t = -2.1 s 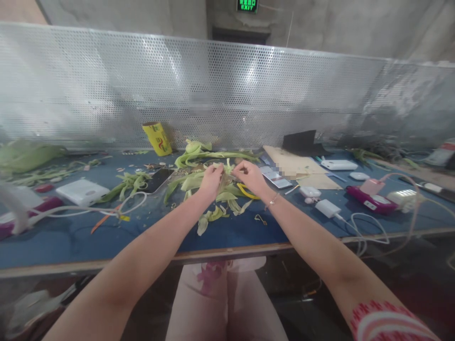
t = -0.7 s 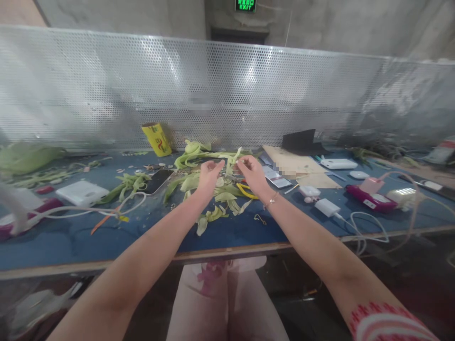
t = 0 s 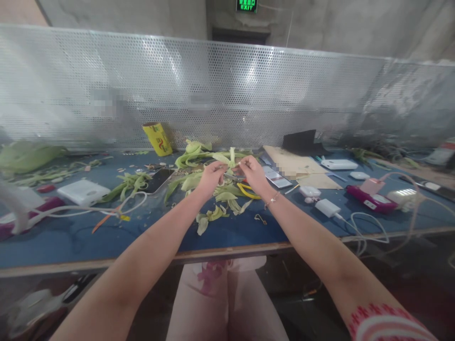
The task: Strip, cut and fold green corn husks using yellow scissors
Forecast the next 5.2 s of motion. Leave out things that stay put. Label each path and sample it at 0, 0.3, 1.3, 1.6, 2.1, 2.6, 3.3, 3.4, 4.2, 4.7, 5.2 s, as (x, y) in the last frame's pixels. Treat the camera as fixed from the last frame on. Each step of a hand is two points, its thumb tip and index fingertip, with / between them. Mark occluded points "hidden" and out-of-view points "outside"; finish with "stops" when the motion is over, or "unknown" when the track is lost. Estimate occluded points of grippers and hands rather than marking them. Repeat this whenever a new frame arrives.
left hand: (228, 167)/(227, 169) (228, 167)/(228, 167) (233, 166)/(228, 167) (233, 167)/(226, 165) (234, 176)/(225, 165) (234, 176)/(226, 164) (231, 169)/(232, 168) (231, 169)/(232, 170) (231, 170)/(230, 176) (226, 173)/(229, 174) (221, 177)/(225, 178)
right hand: (238, 162)/(242, 164) (239, 159)/(243, 163) (232, 167)/(239, 171) (231, 168)/(238, 173) (236, 165)/(242, 170) (238, 162)/(244, 165) (235, 165)/(240, 165) (235, 165)/(240, 166) (235, 168)/(237, 168) (237, 170)/(232, 172) (238, 172)/(232, 173)

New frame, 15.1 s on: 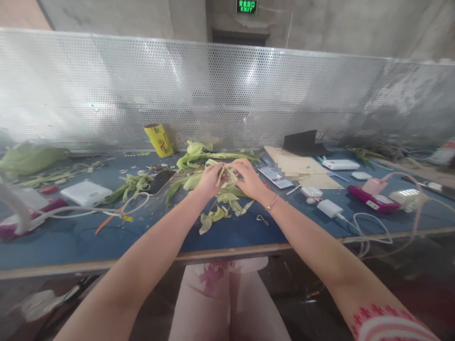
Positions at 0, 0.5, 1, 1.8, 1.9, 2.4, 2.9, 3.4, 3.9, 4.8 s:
left hand: (226, 163)/(225, 168) (228, 166)/(232, 164) (229, 164)/(232, 164) (229, 176)/(225, 179) (226, 178)/(225, 178) (228, 167)/(227, 168) (231, 168)/(230, 175) (233, 166)/(232, 172) (230, 168)/(231, 165) (231, 177)/(235, 174)
right hand: (235, 178)/(223, 167) (234, 179)/(228, 177) (231, 180)/(226, 178) (230, 179)/(227, 181) (230, 179)/(226, 181) (230, 175)/(226, 176) (232, 173)/(229, 174) (233, 171)/(231, 170) (231, 172)/(231, 173) (230, 181)/(228, 185)

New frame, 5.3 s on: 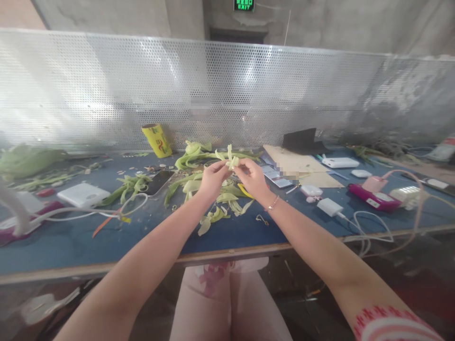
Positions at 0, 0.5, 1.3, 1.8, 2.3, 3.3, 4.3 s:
right hand: (234, 167)/(234, 167) (233, 166)/(236, 168) (232, 166)/(237, 169) (234, 165)/(238, 166) (234, 166)/(236, 168) (235, 165)/(238, 164) (239, 163)/(241, 159)

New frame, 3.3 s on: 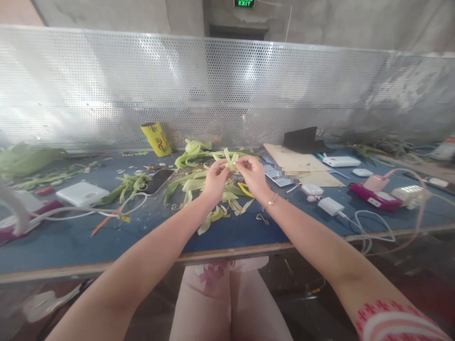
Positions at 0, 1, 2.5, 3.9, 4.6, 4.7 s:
left hand: (232, 168)/(229, 162) (229, 170)/(232, 165) (233, 176)/(234, 172) (235, 174)/(228, 161) (233, 172)/(233, 169) (232, 172)/(232, 170)
right hand: (235, 163)/(238, 163) (239, 161)/(241, 158) (235, 166)/(235, 163) (235, 165)/(228, 160) stops

